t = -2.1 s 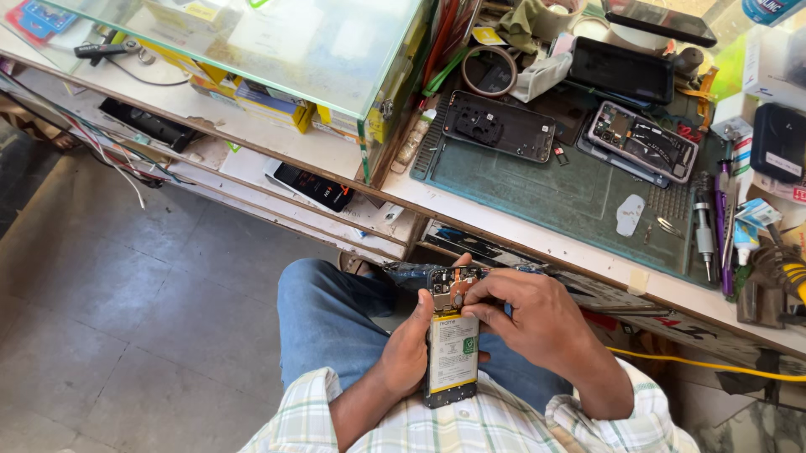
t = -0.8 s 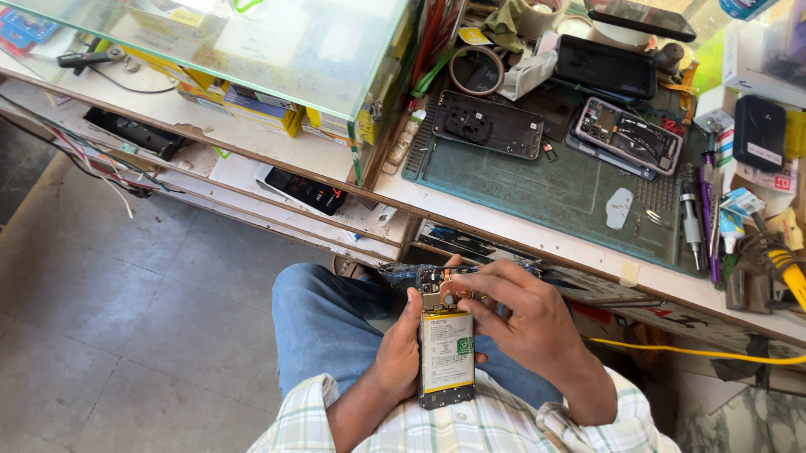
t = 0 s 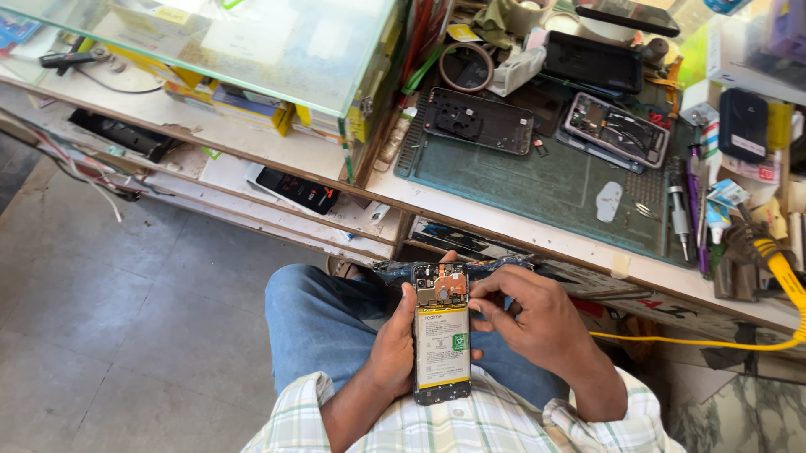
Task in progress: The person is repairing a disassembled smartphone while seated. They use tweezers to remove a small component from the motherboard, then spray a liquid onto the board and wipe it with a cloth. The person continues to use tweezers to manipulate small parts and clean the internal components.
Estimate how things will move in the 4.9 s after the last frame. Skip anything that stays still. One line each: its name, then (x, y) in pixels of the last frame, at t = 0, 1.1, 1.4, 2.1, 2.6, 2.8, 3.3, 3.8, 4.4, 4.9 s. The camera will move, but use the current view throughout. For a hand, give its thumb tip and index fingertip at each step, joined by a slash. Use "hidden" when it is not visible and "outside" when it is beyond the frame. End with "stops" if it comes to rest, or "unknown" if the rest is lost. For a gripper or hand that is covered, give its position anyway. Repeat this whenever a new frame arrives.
opened smartphone chassis with battery: (442, 336) (456, 334) (452, 333) (441, 334) (440, 335) (441, 339) (436, 333) (437, 338) (430, 329) (427, 323)
motherboard with copper shield: (441, 284) (442, 286) (438, 283) (435, 278) (433, 281) (434, 286) (432, 278) (428, 283) (424, 279) (420, 276)
small fingerprint sensor with flex cable: (443, 296) hidden hidden hidden (454, 316) (454, 323) (447, 318) (470, 220) (492, 128) (466, 122)
left hand: (401, 282)/(450, 260) (424, 311)/(437, 253) (416, 304)/(437, 255) (396, 282)/(441, 256) (394, 284)/(442, 263) (401, 286)/(458, 280) (394, 276)/(454, 266) (397, 285)/(454, 283) (385, 279)/(433, 254) (381, 277)/(427, 251)
right hand: (476, 306)/(478, 295) (458, 294)/(464, 281) (462, 293)/(462, 280) (456, 307)/(453, 289) (456, 299)/(453, 282) (457, 305)/(459, 291) (460, 301)/(453, 284) (445, 320)/(450, 307) (502, 128)/(506, 126) (510, 153)/(508, 142)

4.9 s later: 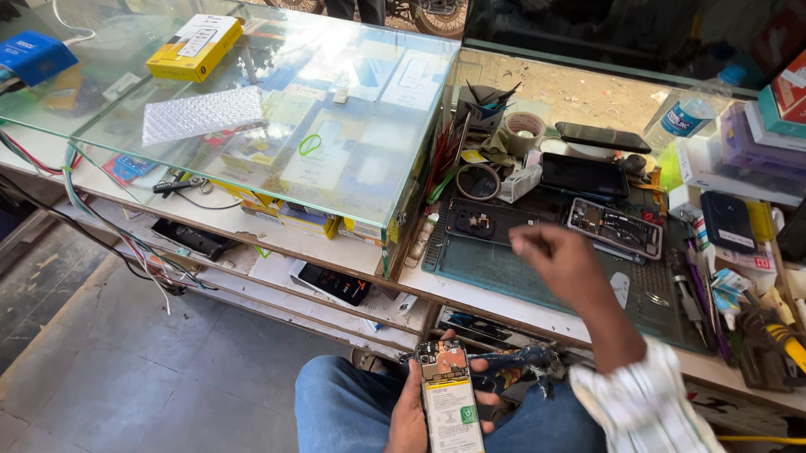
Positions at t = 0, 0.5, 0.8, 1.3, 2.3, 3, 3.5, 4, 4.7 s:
opened smartphone chassis with battery: (451, 409) (459, 415) (465, 418) (463, 419) (461, 418) (458, 417) (462, 421) (463, 420) (469, 427)
motherboard with copper shield: (443, 360) (453, 362) (458, 365) (456, 366) (456, 366) (451, 365) (456, 368) (458, 367) (465, 373)
left hand: (406, 361)/(448, 336) (414, 362)/(461, 338) (421, 368)/(464, 345) (419, 368)/(463, 343) (416, 365)/(463, 342) (408, 364)/(455, 335) (416, 364)/(470, 346) (419, 367)/(463, 343) (428, 377)/(484, 370)
right hand: (517, 248)/(515, 238) (506, 373)/(504, 365) (482, 393)/(484, 381) (482, 395)/(472, 371) (486, 401)/(487, 383) (491, 415)/(486, 398) (505, 386)/(496, 374) (492, 397)/(489, 382) (481, 402)/(481, 389)

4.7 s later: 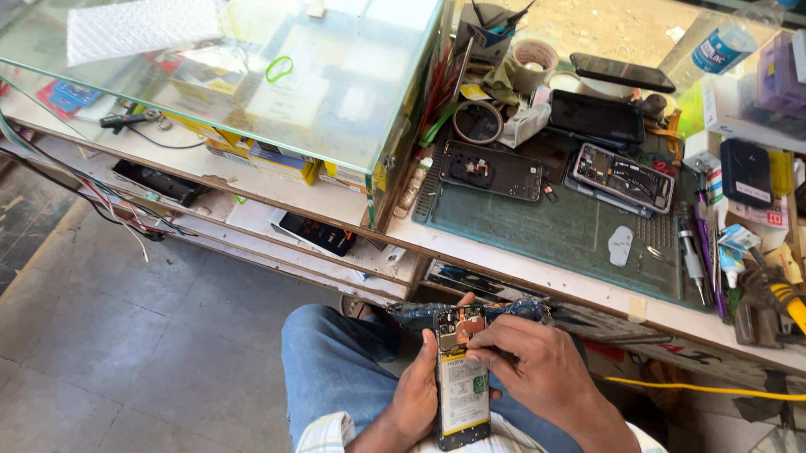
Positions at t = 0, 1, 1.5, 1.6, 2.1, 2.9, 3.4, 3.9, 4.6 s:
left hand: (421, 331)/(479, 324) (427, 335)/(478, 325) (428, 326)/(485, 323) (424, 329)/(477, 317) (427, 331)/(488, 330) (434, 332)/(497, 349) (434, 329)/(496, 348) (434, 328)/(496, 347) (437, 329)/(497, 355)
right hand: (476, 357)/(476, 344) (468, 363)/(468, 349) (471, 364)/(476, 346) (481, 363)/(486, 342) (496, 325)/(491, 319) (492, 318)/(489, 318) (488, 333)/(489, 317) (491, 335)/(481, 309) (483, 331)/(475, 314)

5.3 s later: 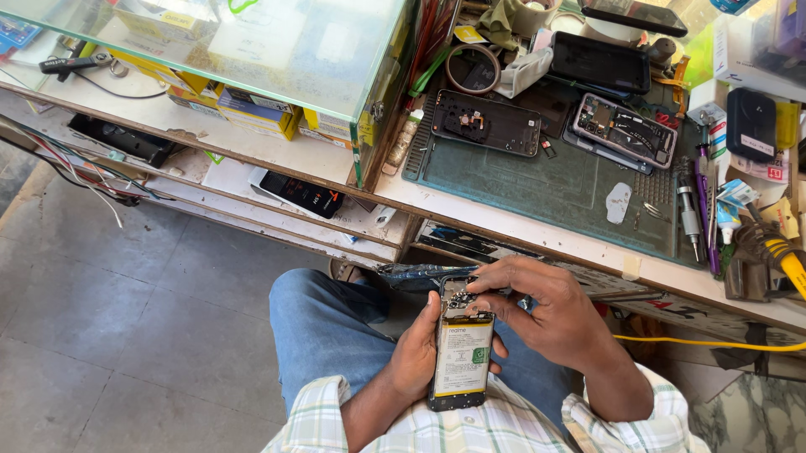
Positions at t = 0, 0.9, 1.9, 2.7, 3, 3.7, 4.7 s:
opened smartphone chassis with battery: (462, 345) (459, 342) (460, 341) (453, 315) (472, 279) (534, 241) (537, 205)
motherboard with copper shield: (466, 302) (477, 282) (465, 341) (463, 315) (484, 281) (550, 230) (545, 187)
left hand: (428, 292)/(491, 316) (420, 288)/(489, 296) (409, 288)/(481, 297) (401, 270)/(461, 256) (417, 248)/(462, 216) (480, 213)/(498, 205) (498, 214)/(485, 167)
right hand: (481, 306)/(474, 286) (498, 289)/(492, 266) (479, 344)/(469, 325) (497, 322)/(504, 295) (482, 353)/(529, 288) (554, 299)/(593, 235) (566, 249)/(577, 189)

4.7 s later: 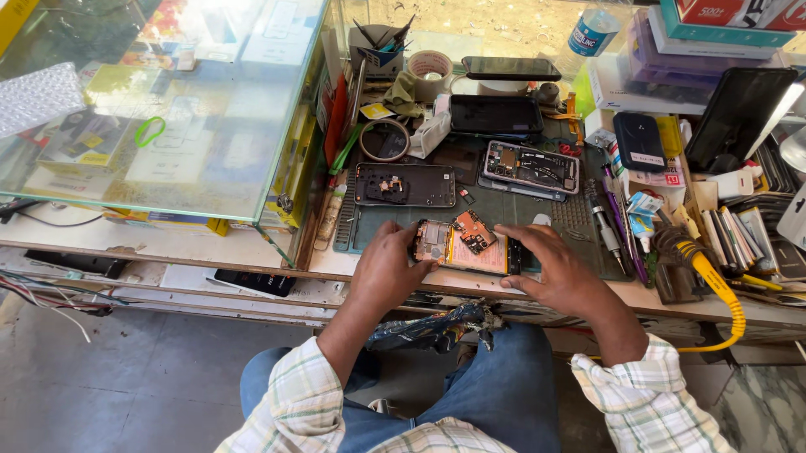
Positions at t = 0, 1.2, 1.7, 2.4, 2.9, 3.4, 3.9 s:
thin metal blade tool: hidden (529, 286) (610, 243) hidden hidden (470, 271) (457, 272)
left hand: (434, 265)/(415, 223) (422, 267)/(420, 232) (435, 269)/(425, 223) (433, 275)/(425, 223) (432, 281)/(428, 213) stops
right hand: (504, 286)/(500, 229) (519, 287)/(523, 275) (599, 243)/(597, 234) (578, 235)/(582, 231) (559, 248)/(560, 238) (481, 279)/(480, 261) (475, 279)/(472, 271)

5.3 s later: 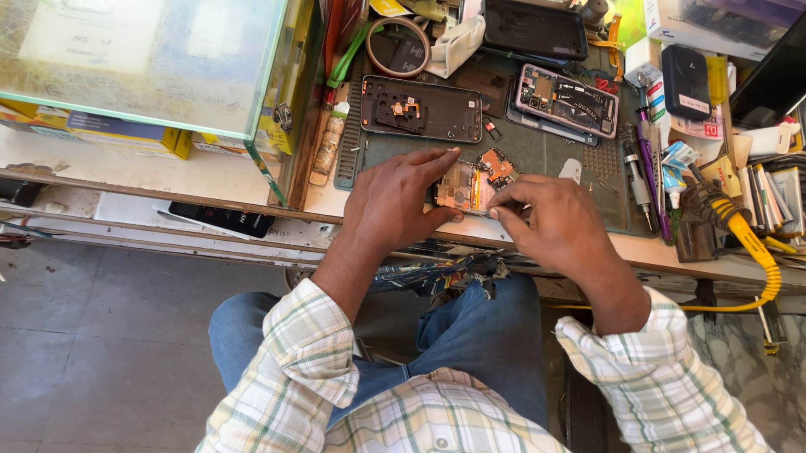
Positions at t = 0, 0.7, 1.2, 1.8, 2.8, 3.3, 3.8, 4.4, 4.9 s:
thin metal blade tool: (480, 214) (481, 214) (474, 214) (474, 216) (476, 213) (476, 214) (492, 203) (489, 201) hidden
left hand: (454, 217)/(454, 147) (454, 217)/(456, 146) (455, 217)/(454, 145) (454, 218)/(456, 147) (456, 216)/(462, 177) (457, 212)/(462, 206) (459, 206)/(463, 197) (451, 196)/(463, 196) (458, 233)/(443, 230)
right hand: (495, 215)/(498, 208) (493, 216)/(493, 206) (487, 227)/(489, 216) (481, 223)/(491, 195) (485, 217)/(485, 195) (485, 219)/(487, 203) (499, 210)/(500, 198) (496, 206)/(494, 198) (529, 199)/(522, 188)

